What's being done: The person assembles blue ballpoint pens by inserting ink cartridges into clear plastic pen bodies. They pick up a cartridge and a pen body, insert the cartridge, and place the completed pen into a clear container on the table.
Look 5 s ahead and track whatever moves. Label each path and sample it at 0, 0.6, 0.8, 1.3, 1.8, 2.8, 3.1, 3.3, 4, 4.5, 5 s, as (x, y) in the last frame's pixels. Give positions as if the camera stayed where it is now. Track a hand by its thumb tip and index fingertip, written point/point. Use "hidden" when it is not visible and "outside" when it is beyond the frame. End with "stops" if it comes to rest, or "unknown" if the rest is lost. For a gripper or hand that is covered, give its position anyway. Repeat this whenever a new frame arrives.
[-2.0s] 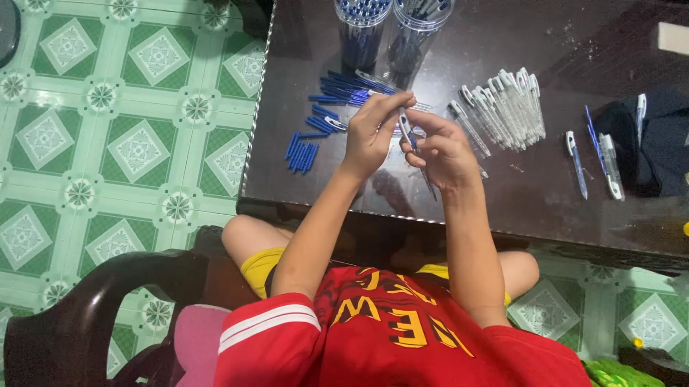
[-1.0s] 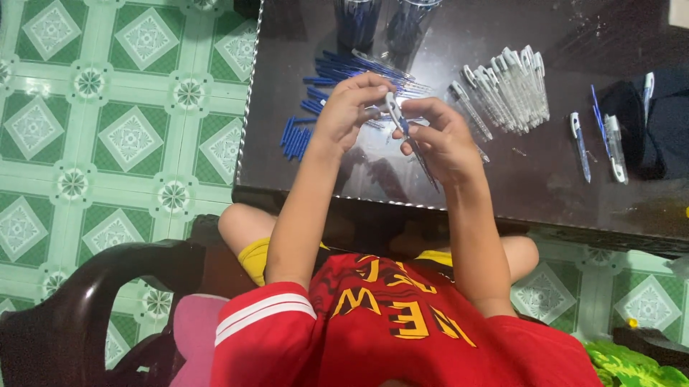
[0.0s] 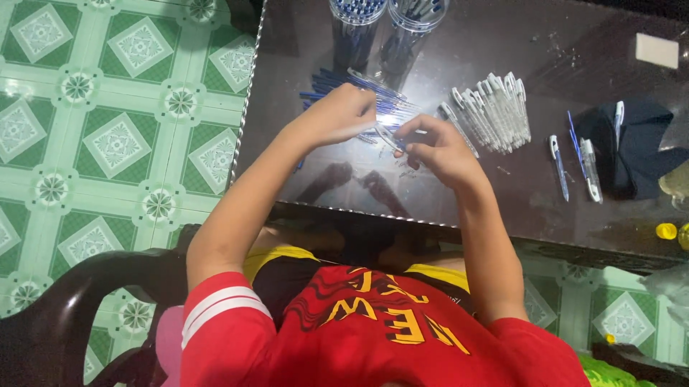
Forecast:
clear pen body with white clip: (396, 145) (408, 126) (408, 127) (410, 132) (414, 153) (408, 134) (426, 126) (449, 124) (437, 112) hidden hidden
blue ink cartridge with plunger: hidden hidden hidden hidden hidden (393, 136) (376, 131) (371, 134) (338, 146) (354, 148) (371, 141)
left hand: (377, 110)/(375, 115) (378, 112)/(383, 106) (371, 116)/(374, 108) (381, 130)/(377, 123) (380, 152)/(384, 170) (345, 118)/(360, 131) (326, 126)/(340, 135) (312, 133)/(326, 143) (279, 126)/(298, 140) (298, 123)/(315, 135) (310, 114)/(337, 106)
right hand: (406, 150)/(397, 133) (445, 131)/(437, 121) (465, 145)/(456, 129) (477, 134)/(471, 128) (476, 130)/(469, 129) (448, 121)/(446, 128) (468, 110)/(462, 123) (486, 109)/(478, 116) (447, 95)/(438, 105) (379, 150)/(375, 146) (397, 143)/(393, 144)

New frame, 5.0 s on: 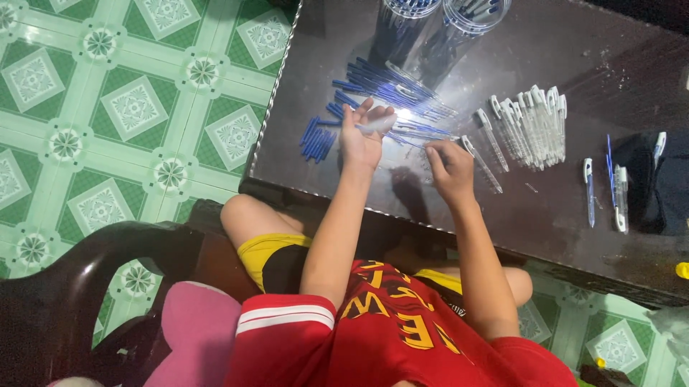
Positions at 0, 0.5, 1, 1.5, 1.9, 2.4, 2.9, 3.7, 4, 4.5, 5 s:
clear pen body with white clip: hidden hidden hidden hidden (435, 191) (480, 197) (481, 181) (446, 151) (449, 155) (442, 157) (428, 157)
blue ink cartridge with plunger: (401, 140) (399, 139) (397, 136) (411, 137) (451, 146) (508, 168) (559, 167) (511, 137) (522, 140) (510, 143) (460, 145)
left hand: (341, 104)/(370, 100) (346, 102)/(371, 101) (349, 98)/(374, 99) (383, 104)/(395, 123) (430, 145)/(424, 142) (434, 154)/(419, 164) (409, 155)/(405, 158) (409, 157)/(409, 147) (411, 162)/(413, 153) (415, 164)/(420, 154) (422, 159)/(419, 135)
right hand: (428, 146)/(423, 146) (424, 146)/(420, 145) (426, 141)/(422, 141) (432, 140)/(430, 137) (450, 151)/(455, 146) (487, 164)/(490, 163) (551, 161)/(553, 162) (505, 129)/(503, 140) (517, 131)/(513, 140) (504, 134)/(504, 143) (463, 144)/(465, 152)

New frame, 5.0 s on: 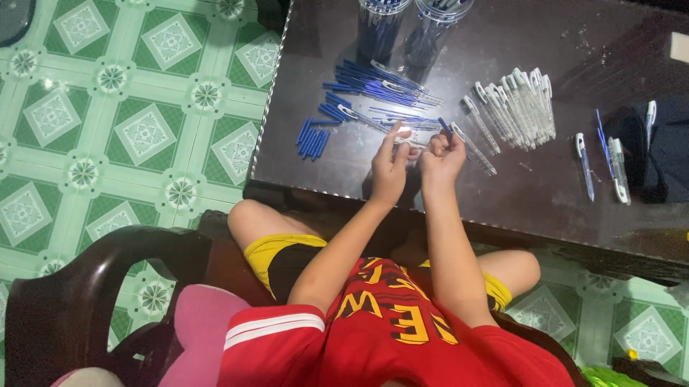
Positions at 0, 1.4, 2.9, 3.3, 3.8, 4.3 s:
clear pen body with white clip: (415, 144) (405, 152) (408, 177) (410, 192) (418, 191) (418, 199)
left hand: (405, 143)/(400, 121) (398, 155)/(416, 140) (418, 147)/(427, 138) (423, 154)/(427, 148) (429, 158)/(436, 152) (438, 164)/(447, 164)
right hand: (449, 132)/(452, 139) (490, 137)/(483, 136) (430, 142)/(431, 129) (434, 146)/(433, 138) (455, 145)/(453, 138) (468, 144)/(466, 146)

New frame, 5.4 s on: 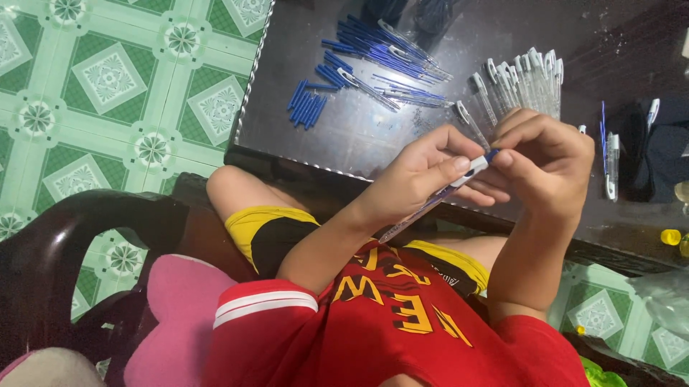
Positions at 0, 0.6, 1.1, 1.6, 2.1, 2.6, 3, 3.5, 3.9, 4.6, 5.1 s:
clear pen body with white clip: (436, 199) (438, 202) (440, 209) (439, 215) (460, 168) outside hidden hidden hidden hidden hidden
clear pen body with white clip: (473, 125) (473, 125) (473, 125) (473, 125) (473, 125) (473, 125) (473, 125) (483, 108) (555, 117) (481, 181) (465, 165)
left hand: (471, 161)/(478, 160) (476, 169)/(483, 167) (482, 174)/(486, 173) (480, 183)/(483, 182) (465, 156)/(476, 142) (356, 137)/(357, 131) (304, 135)/(308, 134) (343, 137)/(340, 134) (425, 151)/(425, 143) (431, 158)/(432, 155) (423, 142)/(423, 140)
right hand: (497, 151)/(498, 148) (514, 154)/(514, 149) (520, 159)/(523, 156) (505, 180)/(508, 174) (473, 165)/(479, 145) outside outside (467, 109)/(473, 99) (552, 120)/(544, 111) (453, 170)/(445, 162) (427, 147)/(429, 139)

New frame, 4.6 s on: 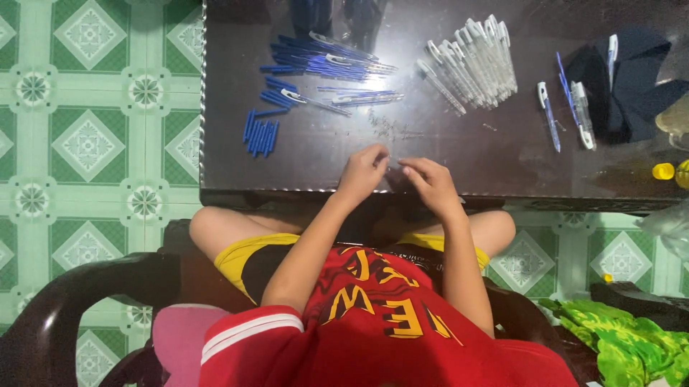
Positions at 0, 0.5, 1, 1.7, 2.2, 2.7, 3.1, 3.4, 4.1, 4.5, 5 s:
clear pen body with white clip: (422, 180) (408, 165) (408, 157) (407, 144) (413, 150) (405, 154) (401, 152) (391, 149) (437, 128) (430, 135) (416, 149)
left hand: (387, 159)/(387, 155) (377, 145)/(377, 142) (365, 135)/(372, 142) (370, 124)/(375, 131) (362, 139)/(363, 136) (370, 141)/(372, 133) (373, 138)/(377, 132) (372, 135)/(378, 130) (350, 104)/(351, 100) (362, 112)/(364, 105) (361, 106)/(364, 103)
right hand: (405, 168)/(397, 162) (380, 149)/(380, 141) (380, 142)/(382, 138) (387, 130)/(387, 129) (378, 144)/(390, 136) (378, 149)/(382, 146) (375, 145)/(379, 141) (379, 143)/(381, 144) (430, 122)/(421, 115) (417, 132)/(412, 124) (402, 147)/(404, 145)

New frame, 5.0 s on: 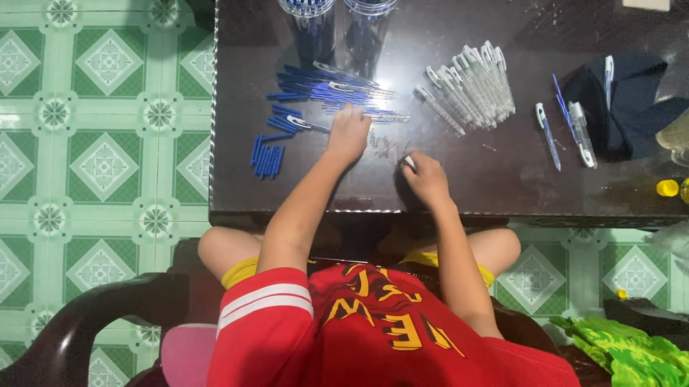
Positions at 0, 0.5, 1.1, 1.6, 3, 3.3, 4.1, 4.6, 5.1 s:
clear pen body with white clip: (417, 170) (412, 169) (415, 155) (403, 152) (387, 173) (384, 173) (377, 173) (359, 170) (365, 178)
thin blue ink cartridge: hidden (377, 116) (399, 123) (383, 130) hidden hidden hidden hidden hidden
short blue pen plunger: hidden hidden hidden hidden hidden hidden (279, 160) (325, 168) (331, 175)
left hand: (364, 127)/(366, 124) (374, 117)/(374, 119) (378, 106)/(382, 112) (371, 115)/(375, 118) (384, 161)/(391, 159) (373, 172)/(383, 173) (279, 171)/(274, 173) (310, 172)/(311, 170) (312, 174)/(317, 174)
right hand: (404, 166)/(406, 165) (397, 163)/(399, 158) (406, 145)/(400, 140) (393, 143)/(384, 135) (377, 161)/(372, 162) (363, 169)/(358, 162) (367, 168)/(364, 164) (351, 172)/(345, 163) (353, 181)/(344, 172)

